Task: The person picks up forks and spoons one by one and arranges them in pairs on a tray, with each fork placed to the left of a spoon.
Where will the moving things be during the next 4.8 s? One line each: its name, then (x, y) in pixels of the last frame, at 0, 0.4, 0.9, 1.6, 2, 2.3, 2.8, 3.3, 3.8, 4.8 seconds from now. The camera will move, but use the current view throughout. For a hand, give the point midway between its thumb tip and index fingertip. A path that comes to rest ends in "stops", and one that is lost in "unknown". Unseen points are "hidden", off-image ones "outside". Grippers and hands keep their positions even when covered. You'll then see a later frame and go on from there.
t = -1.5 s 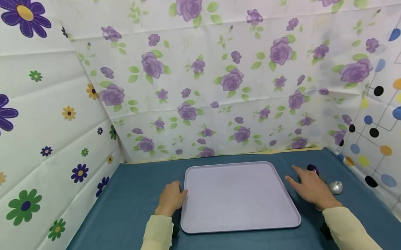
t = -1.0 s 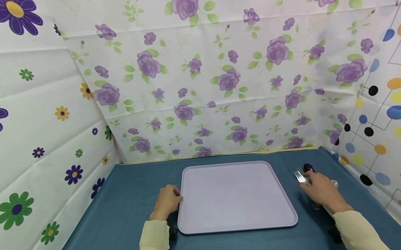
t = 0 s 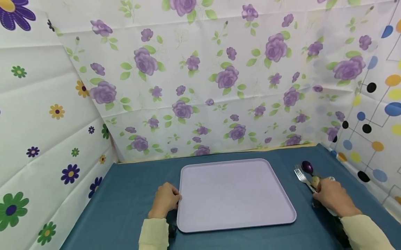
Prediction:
fork with light blue handle: (313, 190) (313, 190) (311, 190) (303, 188) (295, 186) (292, 185) (283, 184) (274, 183) (263, 184) (250, 187)
right hand: (309, 193) (308, 193) (307, 193) (300, 192) (293, 190) (289, 190) (281, 188) (270, 188) (260, 188) (246, 189)

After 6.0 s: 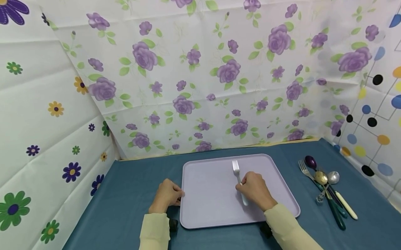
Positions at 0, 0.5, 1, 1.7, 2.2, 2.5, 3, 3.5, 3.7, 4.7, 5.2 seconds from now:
fork with light blue handle: (240, 182) (237, 182) (233, 181) (228, 182) (226, 183) (223, 184) (218, 184) (214, 184) (213, 184) (206, 185) (201, 185)
right hand: (238, 186) (235, 185) (232, 185) (227, 186) (225, 187) (222, 188) (217, 188) (213, 188) (211, 188) (204, 188) (199, 188)

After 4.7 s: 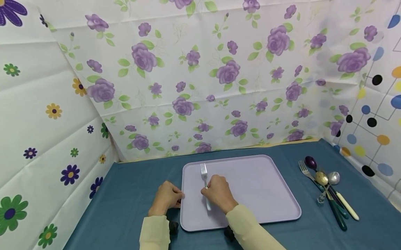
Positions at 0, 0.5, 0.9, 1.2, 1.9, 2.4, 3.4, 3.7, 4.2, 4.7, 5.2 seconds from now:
fork with light blue handle: (206, 186) (201, 187) (199, 187) (196, 189) (194, 189) stops
right hand: (204, 190) (199, 190) (197, 191) (195, 191) (192, 192) (191, 191) (190, 192) (190, 193) (193, 194) (201, 195) (209, 193)

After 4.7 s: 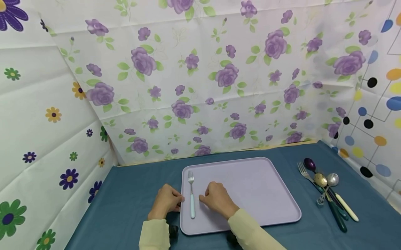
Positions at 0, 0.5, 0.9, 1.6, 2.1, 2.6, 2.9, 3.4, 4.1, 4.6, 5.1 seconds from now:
right hand: (201, 197) (209, 196) (213, 194) (224, 192) (233, 191) (241, 191) (247, 192) (257, 192) (278, 194) (295, 196) (317, 201)

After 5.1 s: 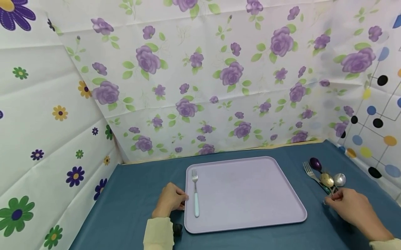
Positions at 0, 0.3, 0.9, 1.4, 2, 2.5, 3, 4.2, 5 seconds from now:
gold spoon with dark green handle: (338, 201) (338, 201) (339, 201) (339, 203) (337, 202) (335, 201) (331, 198) (317, 193) (307, 190)
right hand: (323, 201) (330, 205) (333, 209) (332, 210) (330, 209) (327, 205) (324, 202) (310, 195) (301, 194)

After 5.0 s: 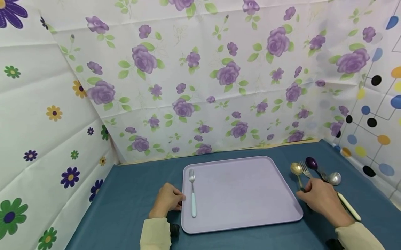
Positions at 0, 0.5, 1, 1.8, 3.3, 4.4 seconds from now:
gold spoon with dark green handle: (303, 190) (295, 189) (288, 187) (279, 186) (264, 186) (251, 185)
right hand: (298, 193) (289, 192) (283, 191) (274, 189) (259, 189) (247, 187)

